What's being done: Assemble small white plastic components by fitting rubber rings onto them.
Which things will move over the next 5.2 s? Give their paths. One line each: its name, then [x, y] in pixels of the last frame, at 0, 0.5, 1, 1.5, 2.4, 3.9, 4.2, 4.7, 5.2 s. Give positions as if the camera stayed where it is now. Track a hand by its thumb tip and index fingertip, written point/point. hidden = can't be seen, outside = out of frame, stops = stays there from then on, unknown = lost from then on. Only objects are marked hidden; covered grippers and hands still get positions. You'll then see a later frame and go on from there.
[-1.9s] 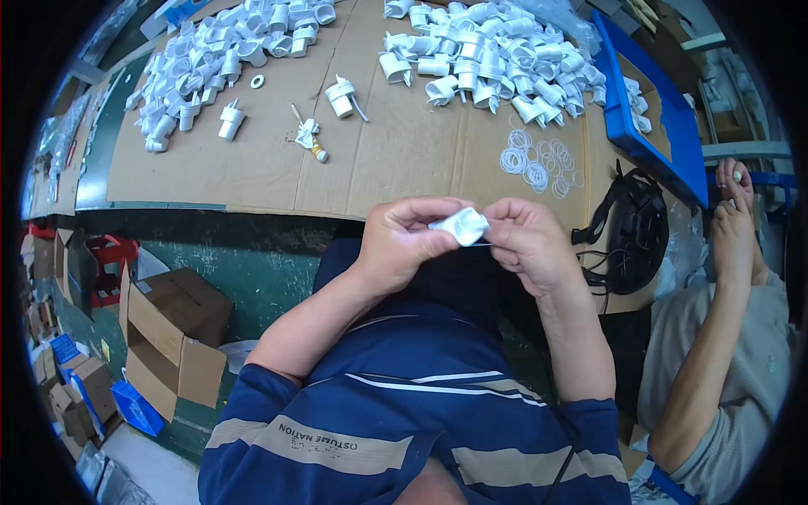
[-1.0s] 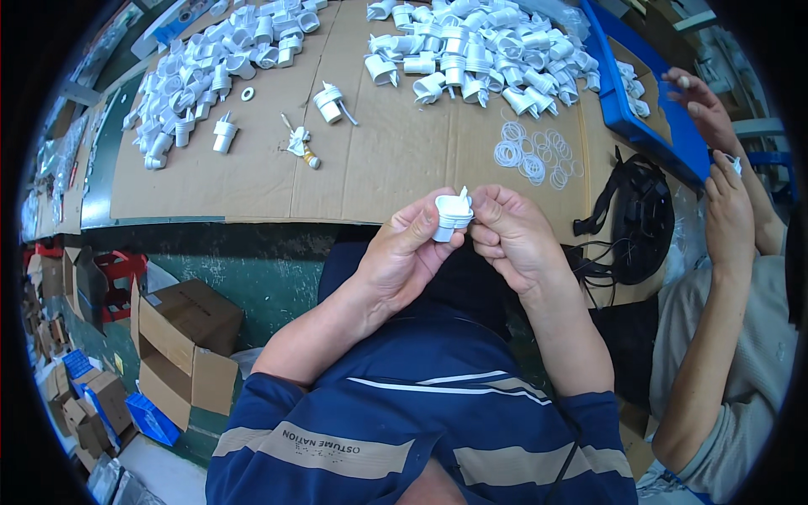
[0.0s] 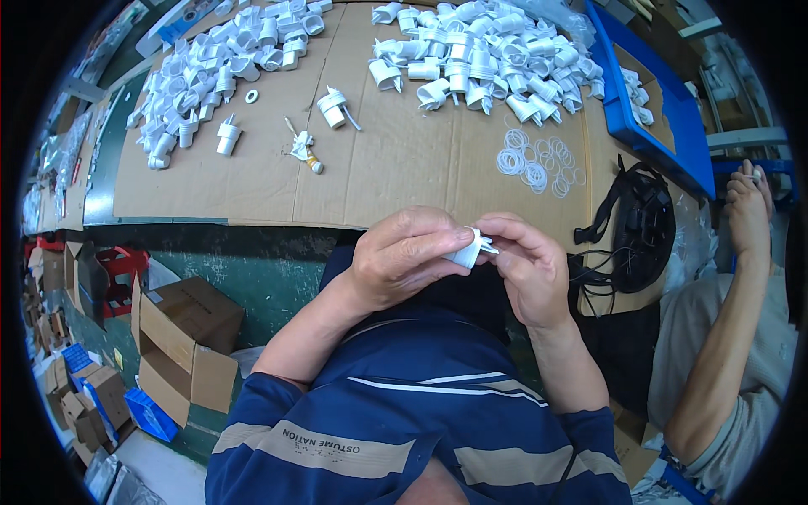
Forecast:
white plastic component: [468, 247] [543, 161] hidden hidden hidden hidden hidden hidden hidden
white plastic component: [333, 107] [333, 107] [332, 102] [376, 110] [459, 172] [466, 191] [465, 189] [464, 200] [462, 203]
thin rubber ring: hidden hidden hidden hidden [534, 160] [487, 183] [485, 186] [483, 195] [484, 200]
left hand: [464, 264]/[472, 238] [463, 223]/[470, 187] [342, 119]/[329, 85] [372, 132]/[367, 97] [463, 184]/[468, 154] [476, 208]/[480, 176] [476, 208]/[479, 176] [472, 213]/[481, 188] [468, 211]/[475, 197]
right hand: [489, 253]/[479, 227] [542, 178]/[550, 150] [561, 152]/[560, 140] [519, 176]/[519, 165] [542, 159]/[536, 153] [493, 190]/[491, 187] stops

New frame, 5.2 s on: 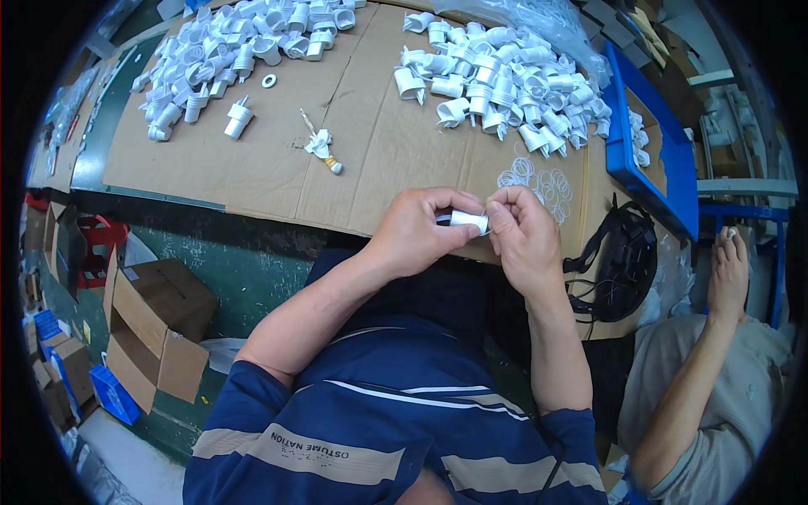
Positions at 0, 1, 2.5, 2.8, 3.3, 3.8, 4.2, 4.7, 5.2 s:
white plastic component: [468, 223] [483, 247] [470, 284] [466, 248] [458, 238] [463, 243] [467, 277] [474, 286] [456, 237]
thin rubber ring: [487, 222] [497, 240] [489, 304] [487, 268] [473, 248] hidden hidden hidden hidden
left hand: [470, 232]/[478, 218] [474, 257]/[485, 232] [463, 304]/[485, 274] [453, 257]/[477, 242] [440, 238]/[464, 232] [449, 251]/[470, 236] [458, 291]/[476, 265] [457, 292]/[475, 279] [450, 258]/[460, 215]
right hand: [492, 213]/[491, 212] [502, 229]/[497, 231] [501, 295]/[490, 263] [488, 271]/[486, 242] [479, 239]/[475, 232] [482, 237]/[474, 233] [489, 266]/[482, 256] [489, 279]/[483, 269] [520, 222]/[517, 214]

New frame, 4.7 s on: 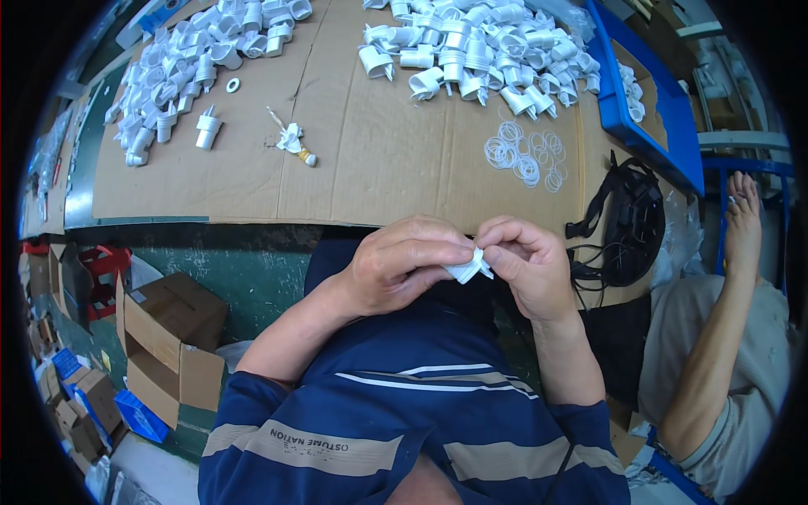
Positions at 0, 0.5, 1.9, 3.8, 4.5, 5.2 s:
white plastic component: [468, 264] [445, 214] [460, 166] [476, 182] [477, 208] [475, 230]
thin rubber ring: hidden hidden [536, 145] [495, 177] [506, 193] [509, 221]
left hand: [452, 272]/[468, 258] [442, 236]/[447, 190] [448, 165]/[465, 146] [484, 200]/[486, 156] [477, 231]/[488, 172] [475, 247]/[487, 198]
right hand: [485, 255]/[477, 244] [514, 190]/[510, 182] [545, 146]/[542, 140] [503, 179]/[498, 174] [519, 184]/[518, 179] [525, 216]/[521, 211]

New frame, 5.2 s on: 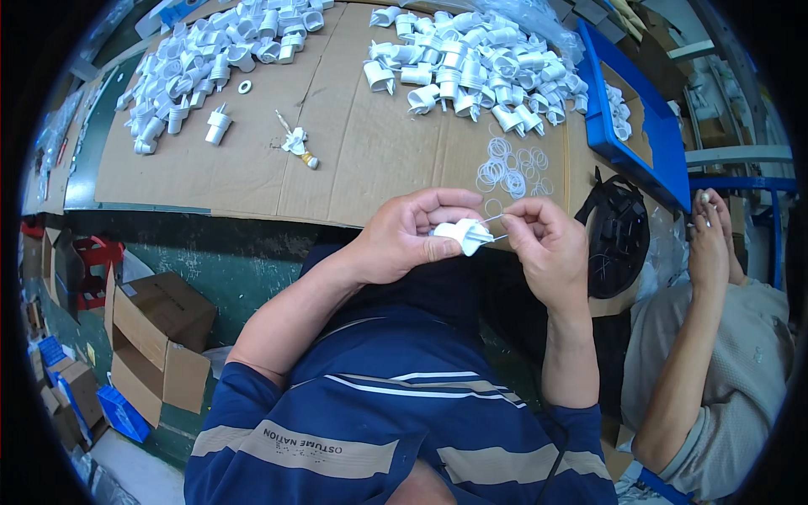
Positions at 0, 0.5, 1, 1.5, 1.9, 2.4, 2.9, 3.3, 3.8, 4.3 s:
white plastic component: [462, 235] [463, 245] [459, 242] [456, 210] [456, 207] [457, 212] [459, 215] [454, 213] [452, 219] [453, 222]
thin rubber ring: [495, 227] [484, 234] [483, 230] [468, 225] [461, 223] [468, 216] [468, 214] hidden hidden hidden
left hand: [462, 250]/[474, 206] [461, 272]/[473, 230] [459, 271]/[471, 228] [443, 220]/[462, 194] [446, 212]/[459, 195] [446, 211]/[467, 204] [445, 207]/[467, 210] [434, 203]/[455, 206] stops
right hand: [509, 223]/[506, 218] [493, 229]/[490, 225] [495, 229]/[492, 227] [472, 224]/[474, 207] [469, 224]/[472, 207] [478, 211]/[474, 203] [482, 208]/[476, 201] [473, 223]/[472, 209] [469, 225]/[469, 215] [469, 228]/[470, 222]

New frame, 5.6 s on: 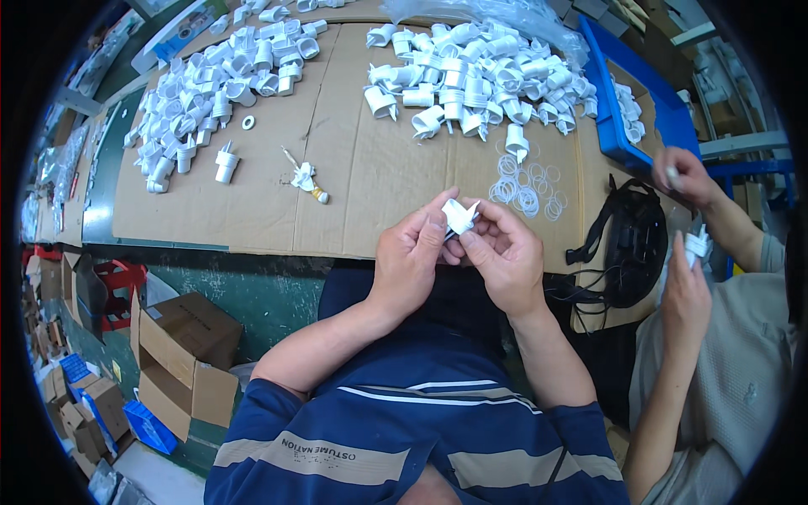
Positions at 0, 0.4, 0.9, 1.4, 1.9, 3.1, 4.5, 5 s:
white plastic component: [458, 217] [475, 203] hidden hidden hidden hidden hidden hidden
white plastic component: [427, 120] [427, 120] [427, 120] [427, 120] [432, 123] [447, 206] [445, 217] [446, 226]
thin rubber ring: hidden hidden hidden hidden [526, 160] [467, 206] [470, 228] [464, 228]
left hand: [446, 221]/[457, 203] [466, 222]/[468, 183] [452, 211]/[458, 186] [462, 184]/[465, 160] [432, 136]/[438, 111] [457, 225]/[460, 182] [449, 227]/[457, 206] [433, 216]/[459, 207]
right hand: [465, 242]/[465, 208] [484, 221]/[483, 182] [655, 142]/[664, 138] [517, 175]/[515, 163] [533, 165]/[531, 158] [469, 221]/[461, 210] [480, 228]/[473, 219] [474, 228]/[470, 217]

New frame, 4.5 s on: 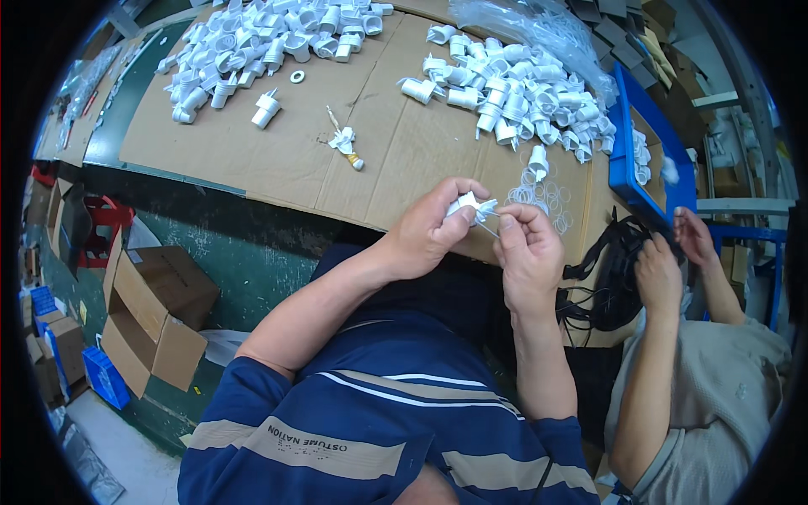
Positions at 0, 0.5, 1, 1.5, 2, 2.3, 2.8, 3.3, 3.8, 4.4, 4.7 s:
white plastic component: [470, 208] [471, 215] [471, 230] [472, 264] [472, 268] [470, 240] [466, 232] [467, 237] [467, 227] [475, 236] [474, 234]
thin rubber ring: [491, 222] [486, 221] [491, 223] [489, 251] [487, 258] [479, 264] [476, 247] [472, 244] hidden hidden hidden
left hand: [473, 218]/[481, 201] [462, 203]/[484, 202] [466, 221]/[485, 199] [467, 281]/[501, 208] [463, 282]/[499, 234] [463, 246]/[480, 217] [457, 214]/[484, 219] [459, 219]/[486, 218] [464, 223]/[481, 211] [470, 249]/[466, 217] [465, 249]/[464, 220]
right hand: [499, 224]/[496, 215] [495, 223]/[494, 211] [505, 223]/[503, 210] [495, 241]/[489, 231] [493, 253]/[487, 244] [488, 257]/[485, 235] [486, 235]/[481, 218] [482, 230]/[476, 214] [482, 242]/[478, 222] [482, 255]/[474, 232] [476, 247]/[471, 233]

